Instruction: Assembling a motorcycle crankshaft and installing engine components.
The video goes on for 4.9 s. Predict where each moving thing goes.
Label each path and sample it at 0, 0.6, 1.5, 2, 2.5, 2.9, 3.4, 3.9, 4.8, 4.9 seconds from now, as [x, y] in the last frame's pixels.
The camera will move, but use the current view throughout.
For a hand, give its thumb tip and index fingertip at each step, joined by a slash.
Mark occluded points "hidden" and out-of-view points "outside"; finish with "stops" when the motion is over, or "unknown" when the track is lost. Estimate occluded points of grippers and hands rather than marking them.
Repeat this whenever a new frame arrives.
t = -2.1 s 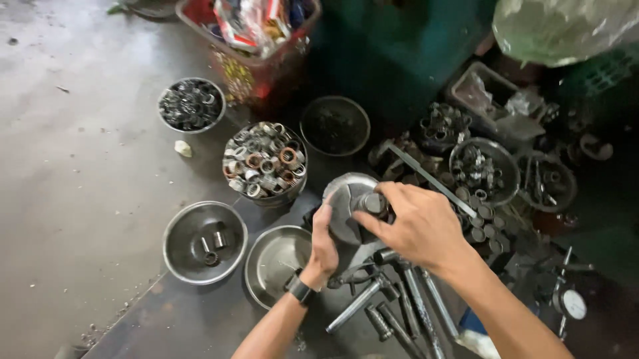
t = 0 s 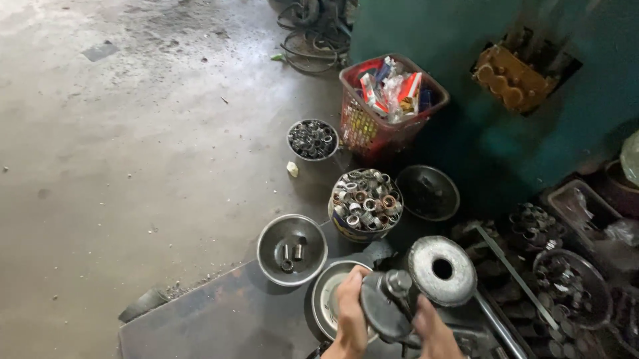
steel crankshaft half with crank pin: [385, 304] [368, 328] [105, 188] [395, 273] [467, 260] [445, 251] [438, 259] stops
steel connecting rod: hidden [418, 325] [227, 101] [456, 274] [507, 275] [474, 250] [468, 251] stops
steel hammer: outside outside outside outside outside outside outside [489, 351] [469, 266] [470, 257]
left hand: [354, 278]/[373, 284] [354, 301]/[384, 300] outside/[82, 185] [370, 235]/[396, 229] [463, 241]/[467, 231] [440, 274]/[439, 228] [446, 266]/[448, 237] [450, 265]/[446, 244] [451, 269]/[449, 246] [451, 270]/[451, 246]

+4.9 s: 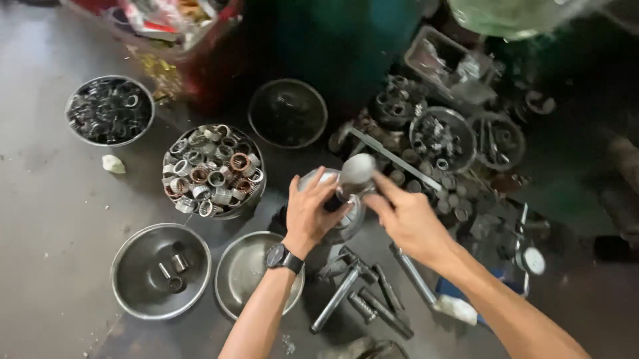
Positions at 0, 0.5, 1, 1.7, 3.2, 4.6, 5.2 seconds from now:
steel crankshaft half with crank pin: [336, 203] [336, 203] [336, 203] [332, 225] [255, 303] hidden hidden
steel connecting rod: [365, 174] [365, 174] [365, 174] [383, 212] [297, 327] hidden hidden
steel hammer: [365, 186] [395, 260] [398, 268] stops
left hand: [354, 209]/[344, 183] [356, 207]/[345, 186] [332, 187]/[332, 178] [290, 207]/[322, 198] [207, 331]/[224, 291] unknown
right hand: [376, 199]/[377, 180] [393, 262]/[402, 245] [387, 234]/[388, 223] [363, 226]/[375, 204] outside/[307, 338] [268, 245]/[254, 242] [275, 272]/[265, 265]

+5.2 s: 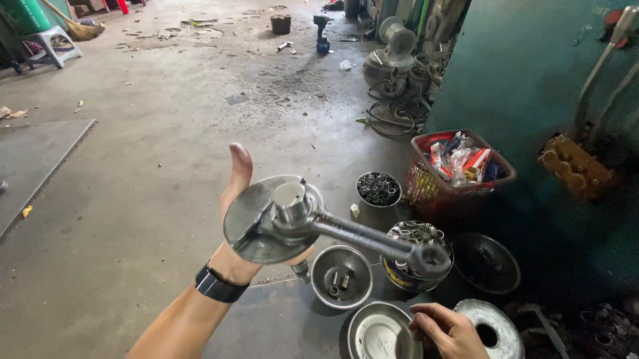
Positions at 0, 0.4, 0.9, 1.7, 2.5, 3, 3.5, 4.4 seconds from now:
steel crankshaft half with crank pin: [272, 219] [301, 254] [505, 316] [496, 319] [490, 323] [490, 323] [490, 323] [492, 340]
steel connecting rod: [367, 237] [391, 260] [569, 338] [539, 328] [529, 327] stops
left hand: [228, 146]/[303, 207] [282, 200]/[311, 220] [480, 284]/[503, 289] [483, 341]/[493, 300] [497, 338]/[499, 313] [497, 337]/[499, 314] [497, 335]/[498, 312] [497, 341]/[495, 314]
right hand: [420, 318]/[412, 311] [500, 322]/[499, 305] [527, 334]/[563, 322] [541, 339]/[557, 330] outside outside outside outside

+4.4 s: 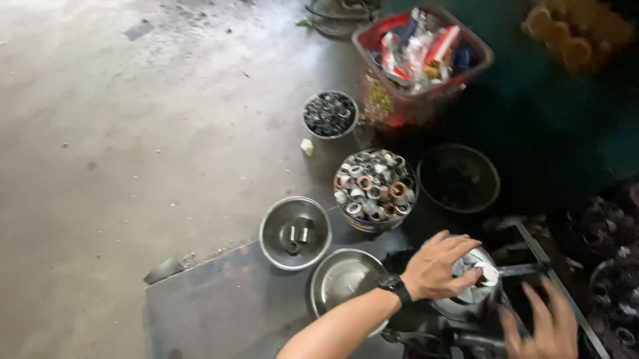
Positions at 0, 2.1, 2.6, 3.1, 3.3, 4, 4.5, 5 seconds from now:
steel crankshaft half with crank pin: [473, 278] hidden [337, 291] [345, 301] [344, 309] [350, 306] [350, 301] [361, 314]
steel connecting rod: [517, 270] hidden hidden hidden hidden hidden hidden outside
right hand: [507, 303]/[527, 290] [327, 339]/[309, 306] outside/[389, 339] outside/[316, 324] [385, 328]/[375, 289] [396, 331]/[406, 275] outside/[429, 327] outside/[384, 313]

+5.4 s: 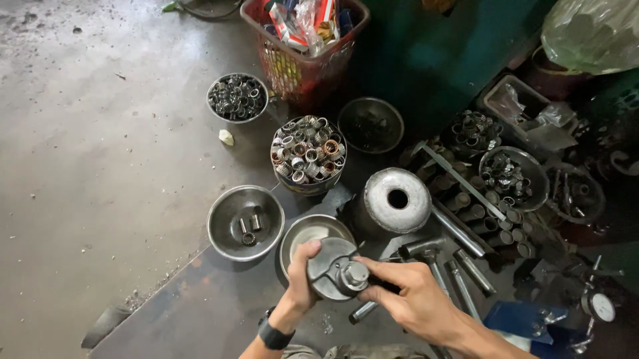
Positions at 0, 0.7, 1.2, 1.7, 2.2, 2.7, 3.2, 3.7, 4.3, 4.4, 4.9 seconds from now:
steel crankshaft half with crank pin: [334, 269] [279, 279] [283, 305] [255, 329] [277, 306] [308, 272] [405, 172] [398, 194] stops
steel connecting rod: [383, 284] [424, 278] [319, 236] [325, 223] [331, 208] [400, 297] [388, 338] [392, 314] [356, 266] [350, 258] [363, 327]
left hand: [311, 247]/[340, 250] [253, 269]/[277, 258] [257, 292]/[280, 277] [227, 326]/[253, 308] unknown
right hand: [368, 291]/[357, 258] [414, 278]/[408, 275] [330, 231]/[332, 227] [334, 228]/[337, 226] [339, 215]/[341, 210] [388, 305]/[389, 293] [384, 321]/[388, 310] [382, 324]/[388, 314] [336, 258]/[335, 251] [349, 263]/[352, 259] [357, 332]/[367, 329]

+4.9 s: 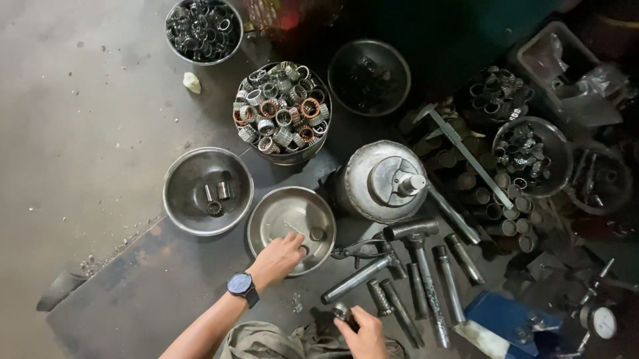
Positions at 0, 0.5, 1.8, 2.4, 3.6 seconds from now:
steel connecting rod: [346, 316] [344, 318] [336, 325] [365, 302] [411, 302]
small needle roller bearing: [303, 250] [324, 249] [422, 190] [414, 188] [414, 188]
left hand: [293, 260]/[296, 256] [313, 262]/[315, 257] [402, 199]/[426, 185] [423, 204]/[415, 175] [401, 316]/[414, 288]
right hand: [339, 320]/[350, 318] [337, 324]/[346, 317] [333, 332]/[336, 322] [367, 313]/[361, 309] [406, 303]/[403, 285]

